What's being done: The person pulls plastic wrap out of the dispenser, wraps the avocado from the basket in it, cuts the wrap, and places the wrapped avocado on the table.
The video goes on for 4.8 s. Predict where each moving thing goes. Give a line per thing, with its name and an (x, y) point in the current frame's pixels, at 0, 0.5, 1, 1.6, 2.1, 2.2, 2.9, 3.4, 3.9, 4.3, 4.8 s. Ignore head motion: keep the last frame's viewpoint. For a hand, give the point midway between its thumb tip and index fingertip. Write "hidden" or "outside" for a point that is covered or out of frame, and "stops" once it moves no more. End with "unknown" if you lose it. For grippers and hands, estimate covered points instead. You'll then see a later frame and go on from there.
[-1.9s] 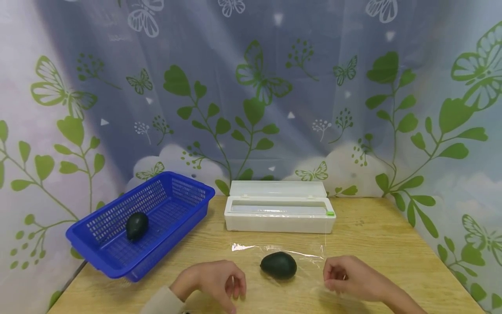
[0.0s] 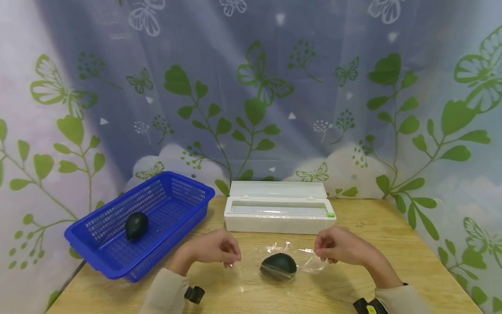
left hand: (239, 255) (240, 254) (241, 249) (242, 247) (243, 245) (243, 245) (241, 251) (243, 255) (241, 252) (248, 246) (273, 246)

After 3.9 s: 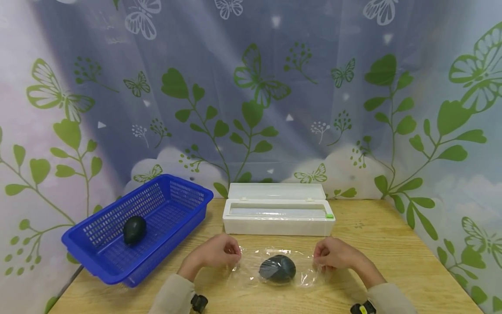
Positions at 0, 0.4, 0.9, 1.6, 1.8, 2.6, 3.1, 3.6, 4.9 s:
dark green avocado: (278, 269) (278, 269) (278, 269) (279, 267) (279, 266) (276, 262) (277, 258) (277, 255) (277, 248)
clear plastic wrap sheet: (278, 264) (278, 264) (280, 264) (283, 265) (283, 264) (276, 263) (277, 260) (277, 257) (277, 250)
left hand: (240, 254) (247, 249) (272, 248) (280, 253) (280, 251) (274, 240) (272, 253) (272, 244) (274, 241)
right hand: (312, 257) (312, 258) (313, 256) (313, 247) (303, 243) (283, 253) (282, 253) (282, 250) (279, 243)

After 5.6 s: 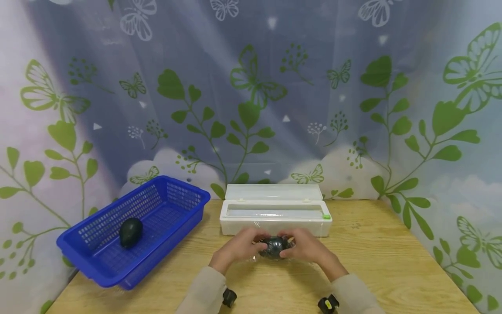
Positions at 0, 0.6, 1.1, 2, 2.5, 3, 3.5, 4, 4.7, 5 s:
dark green avocado: (274, 248) (273, 248) (273, 248) (274, 249) (273, 252) (274, 254) (274, 253) (274, 255) (273, 261) (274, 261)
left hand: (269, 237) (269, 235) (272, 238) (272, 239) (273, 242) (275, 245) (274, 242) (274, 246) (273, 252) (274, 251)
right hand: (277, 242) (277, 238) (276, 238) (275, 240) (275, 244) (276, 246) (276, 245) (276, 247) (277, 254) (278, 254)

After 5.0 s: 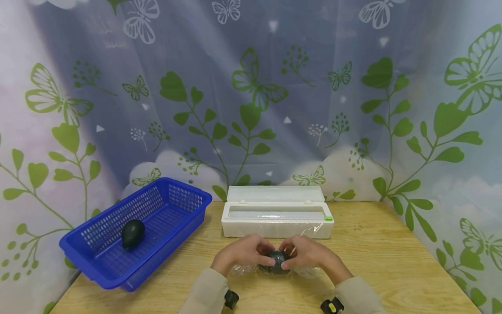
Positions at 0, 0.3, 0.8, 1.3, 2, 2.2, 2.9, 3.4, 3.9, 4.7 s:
dark green avocado: (275, 263) (275, 262) (275, 264) (275, 264) (276, 265) (276, 268) (277, 276) stops
left hand: (275, 253) (274, 253) (274, 255) (274, 255) (272, 252) (271, 249) (270, 248) (265, 243) (262, 242) (261, 240)
right hand: (279, 255) (279, 256) (279, 258) (279, 256) (281, 252) (284, 245) (298, 231) (322, 215) (315, 213) (318, 214)

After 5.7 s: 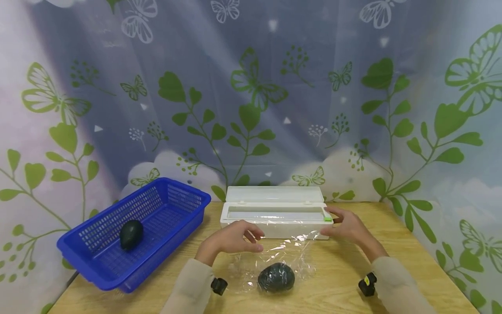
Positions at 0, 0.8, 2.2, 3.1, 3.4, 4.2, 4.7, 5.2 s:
left hand: (263, 239) (269, 235) (312, 221) (320, 220) stops

